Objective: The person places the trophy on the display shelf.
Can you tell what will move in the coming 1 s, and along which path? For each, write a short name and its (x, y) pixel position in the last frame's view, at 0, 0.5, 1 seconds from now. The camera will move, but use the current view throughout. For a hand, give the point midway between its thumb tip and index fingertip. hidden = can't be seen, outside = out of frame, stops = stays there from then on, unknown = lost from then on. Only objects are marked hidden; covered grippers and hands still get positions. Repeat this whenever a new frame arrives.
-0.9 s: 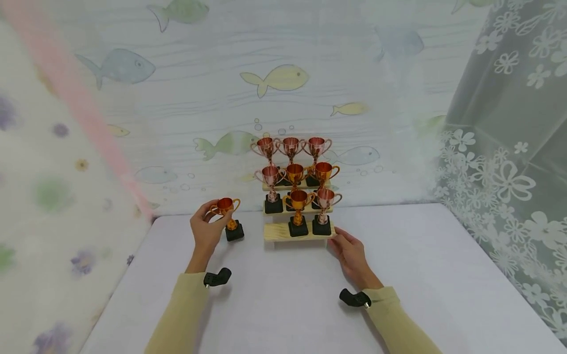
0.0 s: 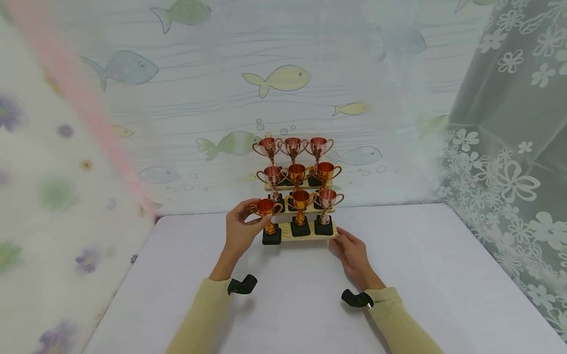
left hand: (263, 209) (269, 206) (274, 201)

